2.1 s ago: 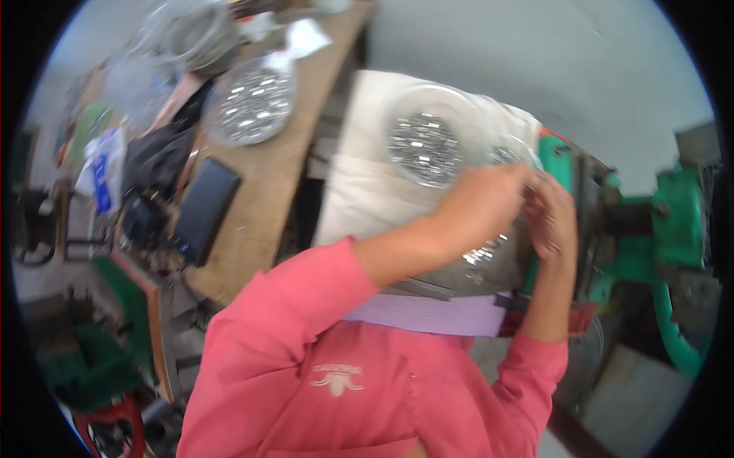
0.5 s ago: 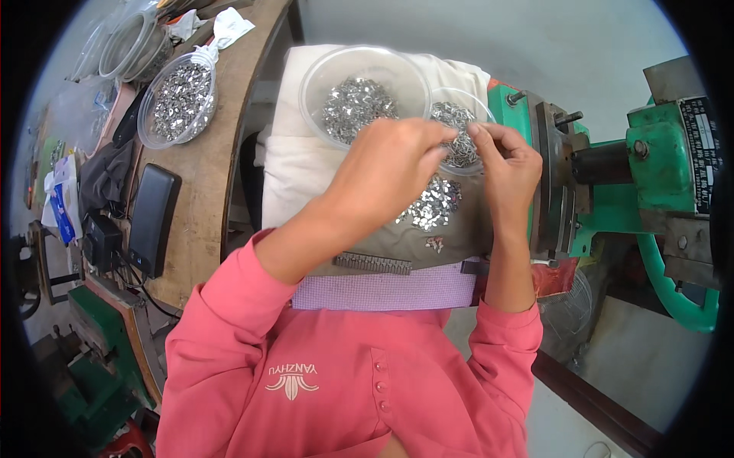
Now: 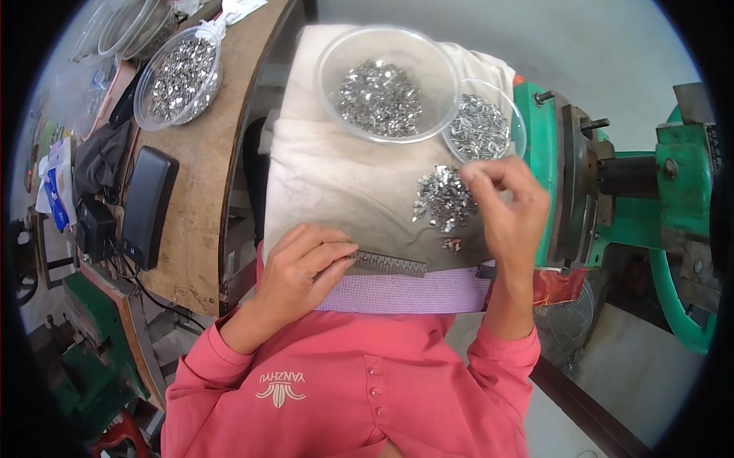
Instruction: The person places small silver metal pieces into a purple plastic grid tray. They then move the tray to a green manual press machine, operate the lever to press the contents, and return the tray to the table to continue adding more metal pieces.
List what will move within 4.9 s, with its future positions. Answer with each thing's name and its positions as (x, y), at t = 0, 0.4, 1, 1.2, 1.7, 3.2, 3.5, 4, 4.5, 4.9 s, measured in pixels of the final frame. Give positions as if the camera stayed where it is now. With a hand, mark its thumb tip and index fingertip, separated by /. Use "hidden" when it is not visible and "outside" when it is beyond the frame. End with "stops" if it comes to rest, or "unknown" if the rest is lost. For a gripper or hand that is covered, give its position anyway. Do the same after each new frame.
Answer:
dark slotted metal jig bar: (387, 263) (378, 264) (377, 269) (374, 267) (366, 265) (361, 266) (363, 266) (369, 266) stops
pinch of small silver metal pins: (462, 171) (385, 232) (388, 233) (389, 235) (369, 243) (359, 257) (362, 256) (374, 258) (376, 260) (383, 260)
left hand: (345, 264)/(352, 247) (358, 276)/(362, 253) (343, 280)/(356, 263) (340, 277)/(337, 253) (345, 277)/(329, 263) (344, 277)/(330, 264) (344, 277)/(332, 262) stops
right hand: (464, 175)/(466, 169) (392, 235)/(394, 230) (395, 240)/(395, 232) (394, 243)/(396, 235) (371, 249)/(374, 243) (364, 265)/(371, 253) (367, 265)/(374, 254) (377, 268)/(382, 256) (382, 268)/(386, 256) (387, 270)/(393, 257)

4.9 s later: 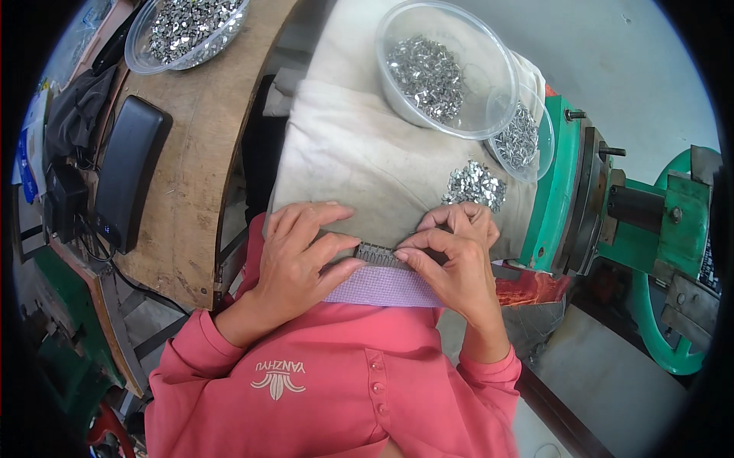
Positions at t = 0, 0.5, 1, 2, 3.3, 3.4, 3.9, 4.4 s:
pinch of small silver metal pins: (397, 250) (413, 253) (418, 233) (458, 233) (424, 258) hidden hidden hidden
right hand: (401, 260)/(408, 247) (418, 263)/(421, 252) (428, 241)/(432, 230) (461, 234)/(461, 229) (433, 264)/(434, 251) (451, 253)/(453, 240) (509, 133)/(512, 127) (524, 157)/(520, 159)

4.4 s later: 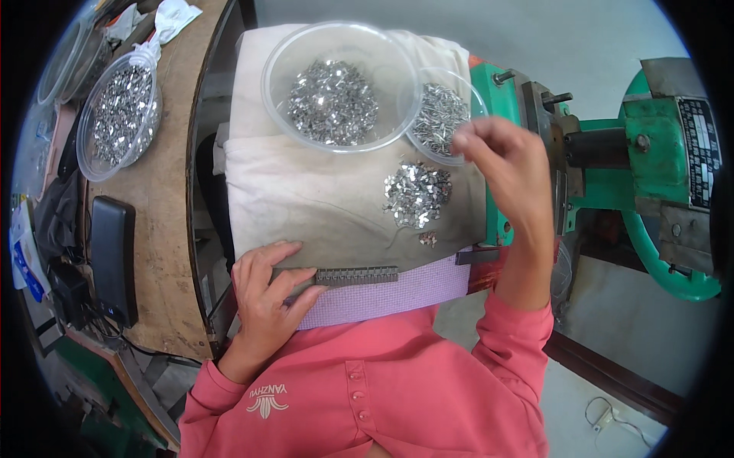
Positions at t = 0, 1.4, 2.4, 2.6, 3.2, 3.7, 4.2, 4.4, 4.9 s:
flat dark metal cover strip: (478, 256) (478, 256) (478, 256) (478, 256) (478, 256) (474, 258) (481, 269) (429, 272) (351, 277)
left hand: (315, 291)/(307, 274) (322, 292)/(312, 274) (328, 292)/(319, 276) (322, 293)/(312, 274) (320, 292)/(310, 275) (314, 295)/(308, 275) (313, 288)/(308, 272) (305, 275)/(299, 272) (314, 275)/(301, 276)
right hand: (456, 142)/(454, 143) (459, 149)/(461, 139) (397, 243)/(394, 241) (378, 263)/(377, 257) (367, 274)/(367, 261) (469, 278)/(476, 261) (478, 283)/(489, 265) (439, 287)/(449, 267) (381, 285)/(380, 265)

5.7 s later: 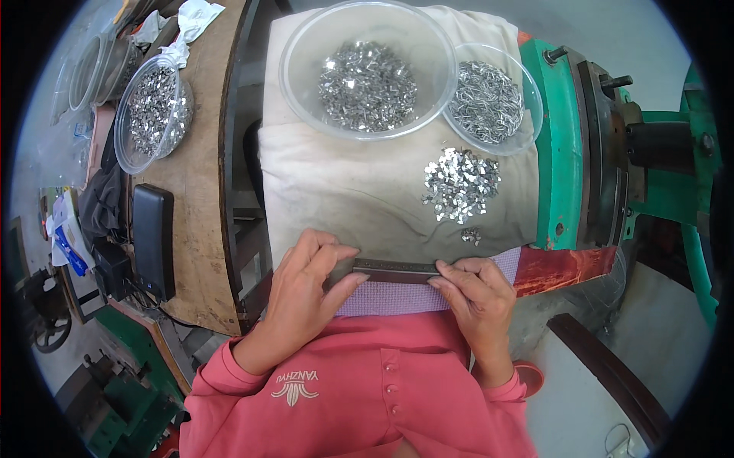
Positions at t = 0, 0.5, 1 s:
dark slotted metal jig bar: (396, 267) (395, 270) (587, 274)
flat dark metal cover strip: (396, 274) (408, 275) (618, 294)
left hand: (355, 279)/(347, 261) (358, 281)/(358, 262) (564, 255)/(584, 242)
right hand: (433, 282)/(442, 264) (432, 283)/(440, 264) (580, 289)/(604, 287)

